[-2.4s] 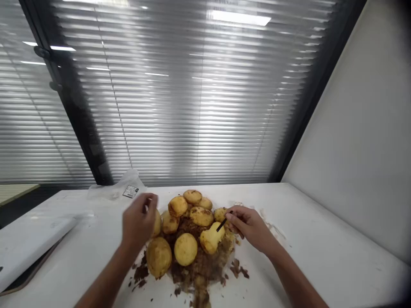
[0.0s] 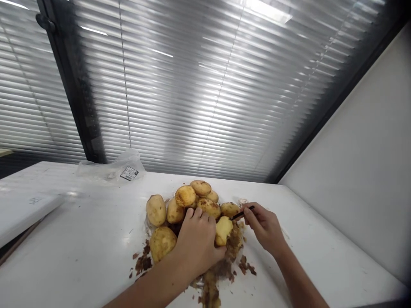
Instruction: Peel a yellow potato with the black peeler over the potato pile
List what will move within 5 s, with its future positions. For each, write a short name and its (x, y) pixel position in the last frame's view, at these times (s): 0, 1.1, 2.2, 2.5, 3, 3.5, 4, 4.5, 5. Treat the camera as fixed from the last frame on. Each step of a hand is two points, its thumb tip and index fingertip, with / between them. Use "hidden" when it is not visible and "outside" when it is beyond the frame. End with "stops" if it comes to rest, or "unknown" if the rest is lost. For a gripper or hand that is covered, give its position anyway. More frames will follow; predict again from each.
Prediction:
thin black peeler: (242, 213) (241, 218) (238, 218) (241, 215) (238, 220) (238, 220) (235, 218) (240, 213) (235, 220)
left hand: (225, 246)/(213, 231) (223, 242)/(212, 231) (220, 236)/(211, 233) stops
right hand: (243, 208)/(239, 213) (244, 210)/(240, 217) (242, 211)/(239, 218) (245, 210)/(241, 217) (240, 213)/(237, 220) (239, 215)/(237, 221) (239, 212)/(236, 219) (243, 211)/(239, 215) (239, 214)/(236, 221)

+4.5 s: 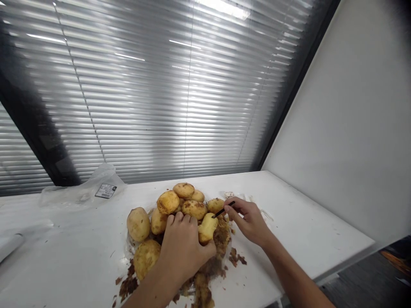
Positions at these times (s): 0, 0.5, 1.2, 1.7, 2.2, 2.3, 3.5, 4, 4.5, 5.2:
thin black peeler: (223, 210) (219, 218) (219, 219) (220, 219) (221, 216) (222, 215) (220, 214) (223, 209) (220, 213) (219, 211)
peeled yellow potato: (207, 228) (206, 228) (206, 228) (206, 228) (206, 227) (205, 227) (203, 225) hidden hidden (203, 221)
left hand: (208, 237)/(199, 234) (208, 238)/(199, 235) (207, 239)/(198, 236) (207, 238)/(198, 236) (207, 237)/(198, 236) (206, 235)/(198, 235) (201, 229)/(196, 227) unknown
right hand: (224, 207)/(223, 211) (221, 211)/(221, 218) (220, 214)/(220, 220) (219, 214)/(221, 220) (219, 212)/(222, 217) (221, 211)/(223, 215) (220, 209)/(221, 213) (225, 205)/(219, 208) (225, 205)/(218, 209) (219, 207)/(219, 209)

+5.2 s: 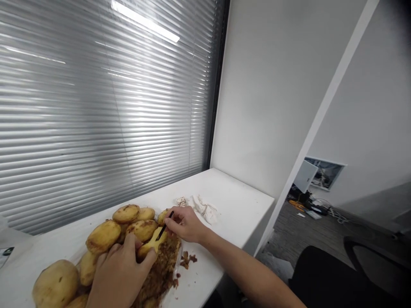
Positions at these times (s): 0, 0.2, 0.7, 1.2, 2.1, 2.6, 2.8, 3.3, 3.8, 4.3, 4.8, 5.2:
thin black peeler: (165, 226) (165, 225) (167, 219) (166, 228) (169, 220) (164, 229) (169, 219) (164, 231) (173, 219) (167, 232) (171, 223) (168, 227)
left hand: (148, 249)/(141, 253) (148, 248)/(139, 253) (147, 248)/(139, 252) (145, 252)/(139, 255) (146, 251)/(140, 255) (149, 255)/(142, 257) (150, 257)/(143, 258) (151, 257)/(143, 258) (151, 257)/(142, 259) (149, 255)/(142, 258) stops

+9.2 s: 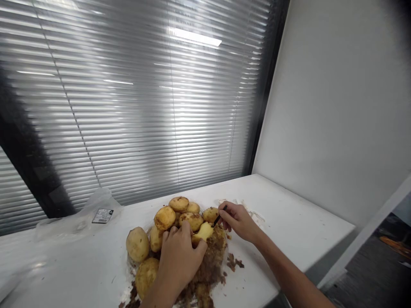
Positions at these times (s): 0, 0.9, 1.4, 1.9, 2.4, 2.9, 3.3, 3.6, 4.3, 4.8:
thin black peeler: (220, 216) (221, 216) (222, 215) (220, 220) (219, 222) (220, 219) (219, 220) (221, 217) (219, 219) (215, 223)

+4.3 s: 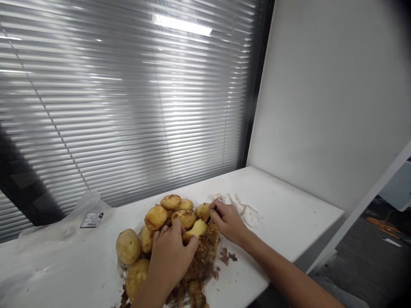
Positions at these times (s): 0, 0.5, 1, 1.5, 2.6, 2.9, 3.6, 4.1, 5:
thin black peeler: (211, 216) (207, 221) (210, 212) (205, 218) (205, 225) (206, 226) (206, 230) (209, 222) (190, 189)
peeled yellow potato: (196, 231) (197, 231) (196, 231) (197, 232) (198, 240) stops
left hand: (189, 236)/(185, 237) (189, 236)/(184, 237) (190, 237)/(185, 238) (191, 238)/(185, 239) (197, 253)/(191, 245) (198, 254)/(192, 241) (198, 252)/(190, 246) (200, 258)/(192, 246) (205, 262)/(191, 246)
right hand: (212, 211)/(212, 216) (208, 213)/(207, 219) (208, 211)/(208, 216) (206, 210)/(208, 215) (206, 216)/(207, 222) (206, 216)/(208, 222) (205, 218)/(209, 225) (207, 213)/(211, 219) (189, 185)/(192, 187)

